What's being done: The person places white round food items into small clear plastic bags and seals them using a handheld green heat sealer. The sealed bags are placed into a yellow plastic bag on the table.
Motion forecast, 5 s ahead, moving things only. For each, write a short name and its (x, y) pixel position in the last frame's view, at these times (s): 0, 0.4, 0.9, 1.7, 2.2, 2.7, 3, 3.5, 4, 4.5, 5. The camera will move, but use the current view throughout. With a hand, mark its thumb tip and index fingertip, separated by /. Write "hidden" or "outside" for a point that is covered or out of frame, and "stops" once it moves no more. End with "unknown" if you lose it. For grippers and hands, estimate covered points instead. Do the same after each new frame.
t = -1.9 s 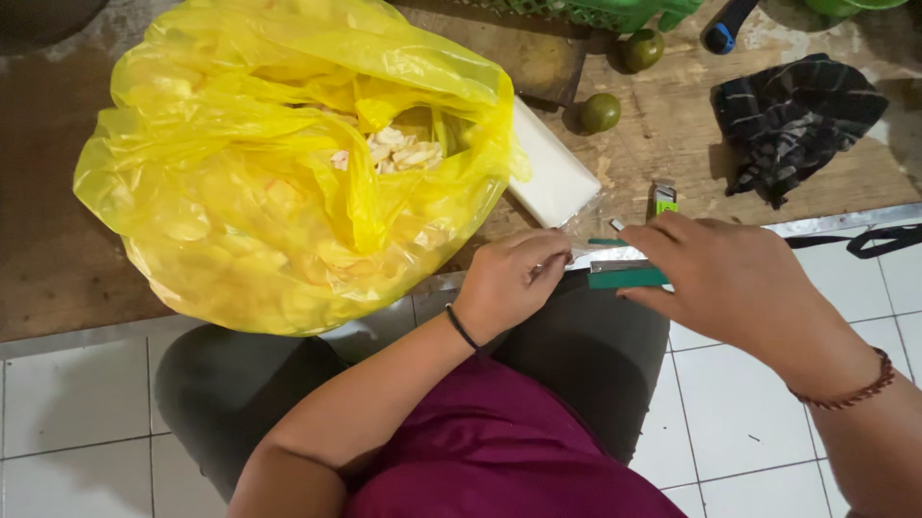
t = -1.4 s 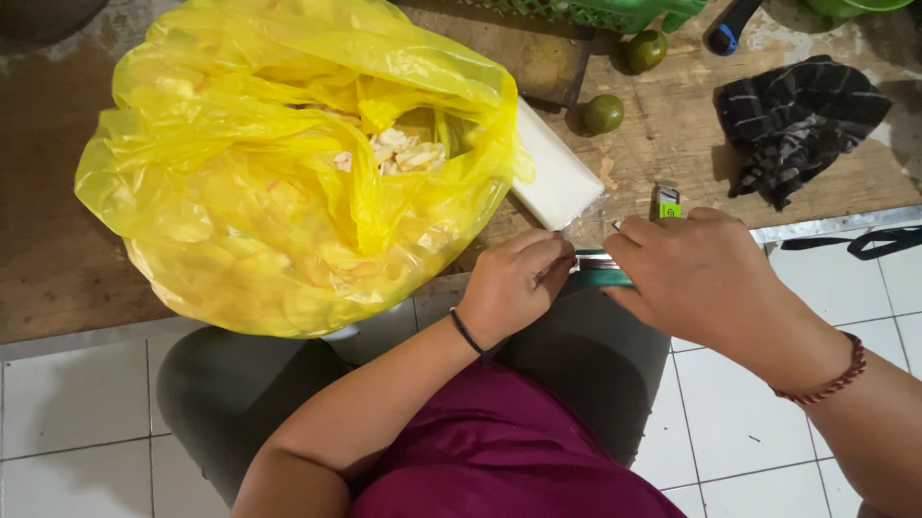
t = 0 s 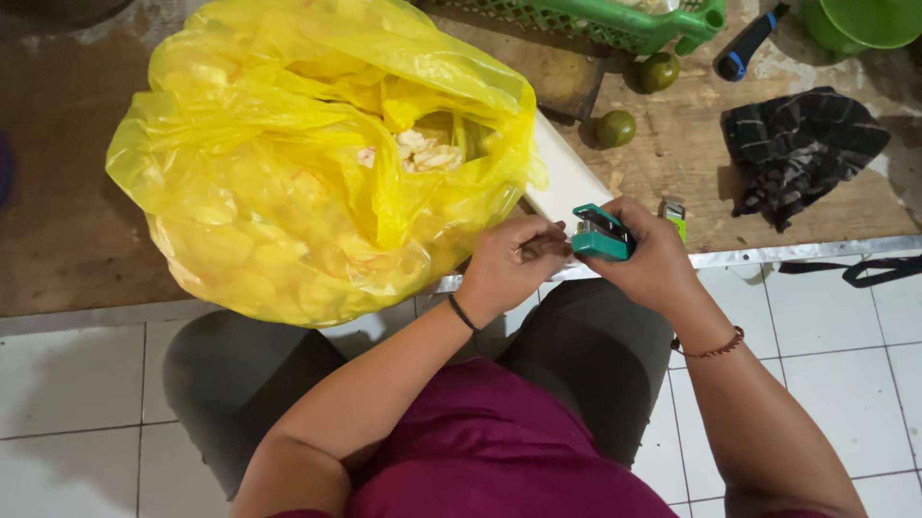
green stapler: (601, 235) (602, 235) (627, 248) (586, 260) (583, 262) (584, 258) (587, 256) (584, 258) (579, 263) (597, 224) (626, 182)
small clear bag filled with crackers: (550, 248) (550, 254) (562, 256) (557, 256) (549, 264) (545, 261) (550, 259) (552, 261) (554, 263) (544, 232) (517, 234)
left hand: (564, 256)/(564, 237) (541, 256)/(540, 239) (546, 251)/(553, 243) (561, 259)/(557, 252) (569, 292)/(568, 225) (560, 277)/(560, 231) (562, 257)/(558, 241) (565, 256)/(560, 243) (579, 281)/(585, 234) (574, 242)/(567, 206) (528, 199)/(525, 182)
right hand: (580, 255)/(593, 226) (582, 256)/(595, 225) (615, 283)/(631, 214) (597, 284)/(607, 251) (593, 283)/(606, 250) (595, 276)/(610, 250) (599, 274)/(616, 248) (597, 277)/(613, 249) (591, 278)/(610, 256) (592, 250)/(610, 202) (592, 175)/(628, 156)

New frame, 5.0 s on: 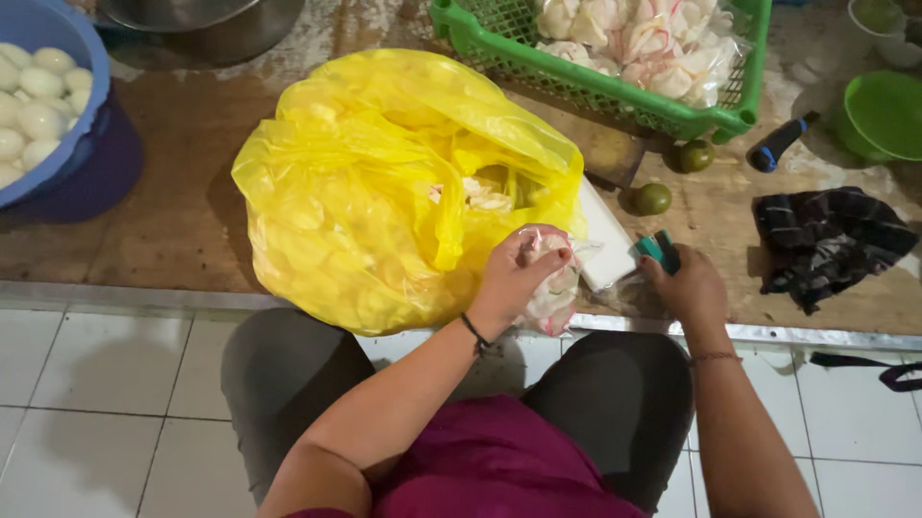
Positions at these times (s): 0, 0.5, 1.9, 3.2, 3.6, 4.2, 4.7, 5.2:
green stapler: (658, 252) (660, 257) (660, 257) (660, 257) (660, 257) (664, 302) (626, 330) (625, 331)
small clear bag filled with crackers: (550, 285) (563, 287) (553, 321) (562, 323) (565, 311) (580, 320) (579, 327) (583, 333)
left hand: (565, 254)/(563, 238) (574, 273)/(567, 246) (547, 284)/(552, 279) (564, 303)/(570, 301) (566, 298)/(572, 295) (592, 308)/(593, 305) (591, 320)/(591, 314) (586, 324)/(592, 316)
right hand: (627, 241)/(661, 229) (562, 296)/(571, 251) (551, 329)/(556, 283) (585, 307)/(583, 302) (657, 252)/(672, 215) (649, 321)/(662, 274) (624, 351)/(633, 315) (624, 350)/(638, 324)

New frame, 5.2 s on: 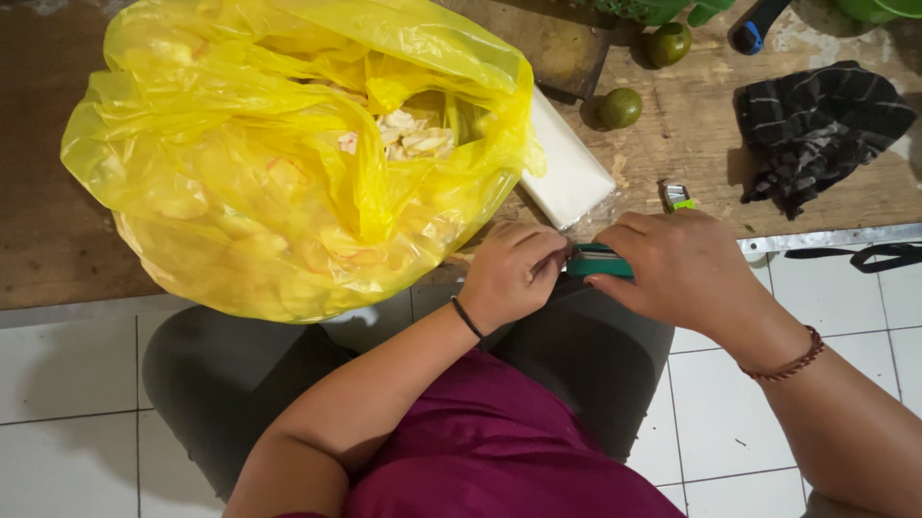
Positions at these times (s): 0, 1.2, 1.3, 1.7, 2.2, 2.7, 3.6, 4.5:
green stapler: (598, 262) (648, 172) (644, 169) (657, 182) stops
small clear bag filled with crackers: (555, 263) (545, 225) (523, 226) (505, 205) (470, 221) outside outside outside
left hand: (556, 257)/(562, 249) (540, 203)/(542, 200) (526, 185)/(530, 176) (478, 142)/(486, 136) (409, 175)/(414, 155) (357, 189)/(370, 174) (489, 275)/(493, 260) (483, 261)/(487, 250)
right hand: (597, 282)/(611, 252) (619, 163)/(660, 141) (613, 159)/(651, 137) (570, 194)/(590, 113) (491, 250)/(474, 183) outside (557, 194)/(572, 138) (602, 204)/(593, 183)

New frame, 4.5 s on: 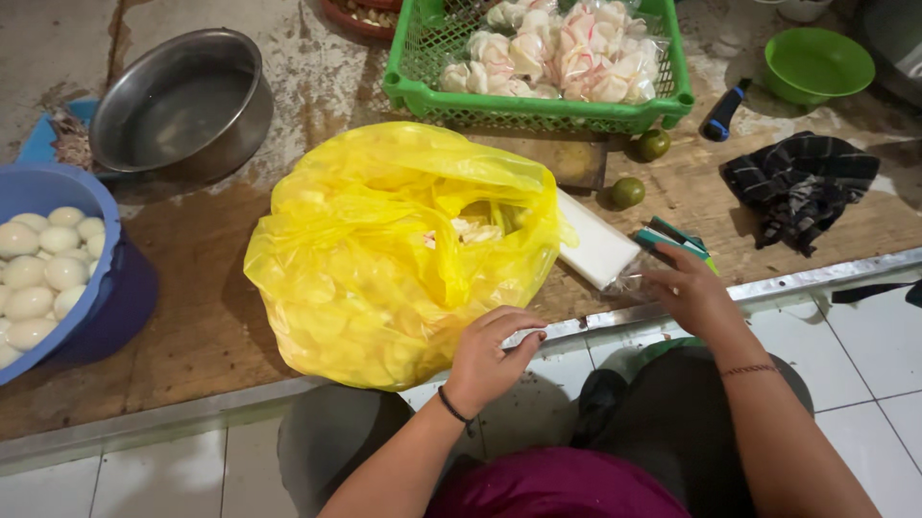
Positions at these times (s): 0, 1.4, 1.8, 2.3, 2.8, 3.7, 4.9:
empty clear plastic bag: hidden hidden hidden (585, 260) (583, 258) (653, 295) (565, 246)
left hand: (538, 337)/(540, 326) (541, 341)/(543, 333) (566, 358)/(567, 351) (612, 370)/(624, 309) (607, 364)/(606, 293) (596, 376)/(602, 297) (505, 262)/(510, 251)
right hand: (633, 274)/(620, 258) (600, 258)/(587, 246) (592, 265)/(591, 263) (594, 269)/(587, 263) (587, 264)/(586, 266) (720, 282)/(713, 280) (626, 220)/(619, 215)

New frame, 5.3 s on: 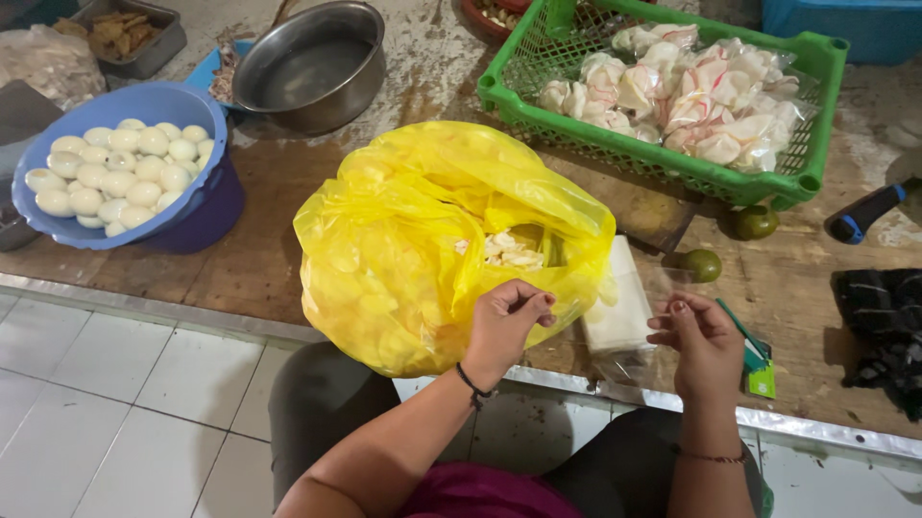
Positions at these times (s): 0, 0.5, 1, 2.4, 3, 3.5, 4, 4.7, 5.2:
empty clear plastic bag: (617, 302) (603, 311) (614, 309) (580, 331) (580, 332) (581, 333) (581, 335) (576, 331) (595, 331)
left hand: (544, 296)/(546, 300) (539, 287)/(522, 312) (542, 295)/(531, 320) (574, 352)/(572, 352) (573, 354)/(573, 354) (575, 353)/(573, 354) (574, 354)/(572, 355) (566, 350)/(558, 352) (601, 364)/(589, 365)
right hand: (679, 298)/(673, 289) (669, 295)/(659, 301) (678, 301)/(662, 320) (577, 367)/(581, 353) (580, 364)/(583, 354) (580, 362)/(580, 354) (581, 364)/(581, 355) (587, 350)/(595, 344) (612, 364)/(600, 339)

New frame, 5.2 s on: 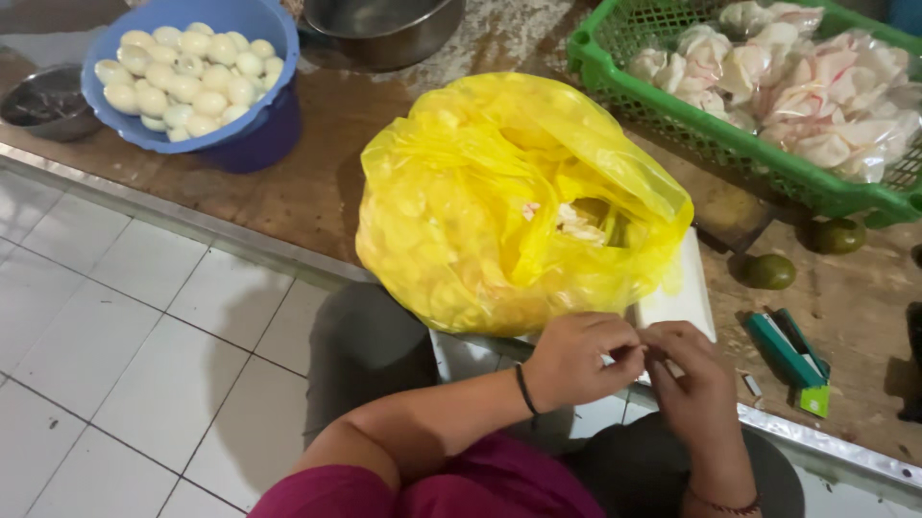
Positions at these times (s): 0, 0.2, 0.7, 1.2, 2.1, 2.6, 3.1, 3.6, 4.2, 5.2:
empty clear plastic bag: (638, 319) (648, 311) (543, 270) (441, 223) (462, 246) (452, 236) (447, 238) (442, 240) (414, 239) (406, 243)
left hand: (641, 353)/(629, 353) (636, 361)/(630, 354) (523, 220)/(513, 196) (451, 225)/(418, 161) (458, 226)/(444, 182) (459, 215)/(473, 187) (421, 231)/(457, 178) (430, 231)/(448, 194) (392, 225)/(423, 183) (382, 235)/(420, 189)
right hand: (647, 355)/(640, 328) (668, 349)/(650, 312) (610, 297)/(564, 281) (563, 248)/(539, 244) (534, 266)/(516, 229) (533, 288)/(496, 259) (544, 299)/(510, 257) (547, 296)/(496, 279) (622, 267)/(625, 258) (616, 275)/(619, 252)

